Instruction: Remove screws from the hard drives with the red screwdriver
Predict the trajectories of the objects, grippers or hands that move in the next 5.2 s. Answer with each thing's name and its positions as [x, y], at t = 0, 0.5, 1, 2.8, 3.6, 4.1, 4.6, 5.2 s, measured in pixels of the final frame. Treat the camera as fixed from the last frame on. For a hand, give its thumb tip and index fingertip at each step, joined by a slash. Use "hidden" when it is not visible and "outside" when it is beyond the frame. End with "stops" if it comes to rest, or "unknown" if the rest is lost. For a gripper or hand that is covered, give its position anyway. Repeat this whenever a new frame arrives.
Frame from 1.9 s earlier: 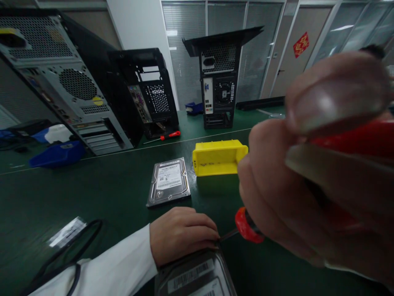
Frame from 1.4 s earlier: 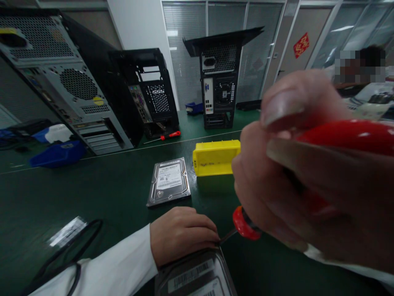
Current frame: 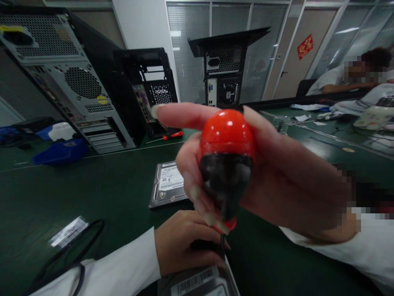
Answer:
hard drive with white label: [198, 281] [200, 286] [201, 290] [206, 284] [209, 282] stops
left hand: [226, 269]/[231, 252] [228, 270]/[233, 258] [229, 285]/[231, 264] outside/[236, 250] outside/[235, 243] [236, 277]/[236, 246] [236, 274]/[236, 244] [234, 273]/[237, 245]

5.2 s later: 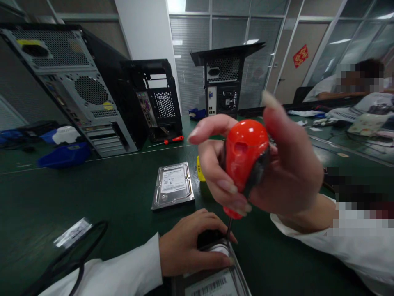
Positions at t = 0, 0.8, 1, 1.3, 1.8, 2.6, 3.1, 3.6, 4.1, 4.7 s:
red and black screwdriver: [243, 171] hidden [242, 169] hidden [233, 170] hidden [242, 166] [234, 158] stops
hard drive with white label: [209, 278] [210, 278] [211, 278] [211, 278] [211, 279] [211, 280] [211, 274] [218, 254] [221, 243] [220, 241]

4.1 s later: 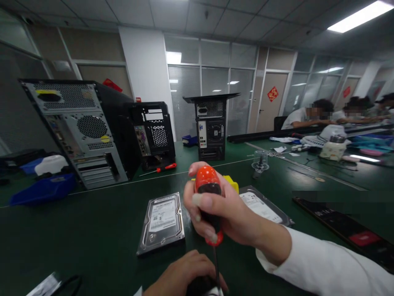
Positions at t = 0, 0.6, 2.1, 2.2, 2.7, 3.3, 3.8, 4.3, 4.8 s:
red and black screwdriver: [211, 210] [210, 207] [211, 217] [208, 216] [208, 218] [210, 219] [209, 218] [206, 217] [206, 221]
hard drive with white label: [212, 292] [211, 289] hidden hidden hidden outside stops
right hand: [203, 189]/[191, 180] [213, 166]/[190, 181] [203, 199]/[201, 189] [205, 188]/[198, 186] [203, 192]/[200, 185] [215, 166]/[198, 187] [212, 169]/[196, 187] [208, 174]/[194, 184] [209, 181]/[194, 190]

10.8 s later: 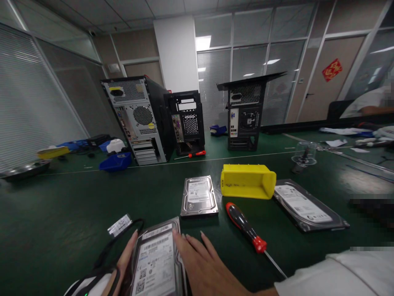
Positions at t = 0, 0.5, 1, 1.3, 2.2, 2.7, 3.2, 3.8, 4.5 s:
hard drive with white label: [156, 261] [156, 249] [159, 241] [161, 232] [167, 203] [167, 200] [167, 199] stops
silver hard drive with white label: [199, 196] [199, 196] [199, 196] [199, 196] [199, 196] [200, 195] [200, 195] [202, 190] [200, 187]
right hand: [177, 279]/[170, 233] outside/[171, 218] [178, 285]/[172, 230] [183, 279]/[174, 225] [222, 236]/[218, 200] [211, 211]/[212, 193] [208, 206]/[206, 191] [209, 206]/[207, 188] [301, 206]/[300, 189]

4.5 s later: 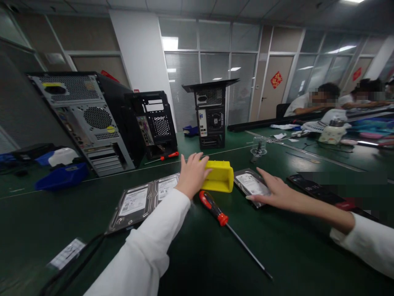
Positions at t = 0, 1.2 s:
left hand: [209, 169]/[208, 158] [230, 265]/[236, 231]

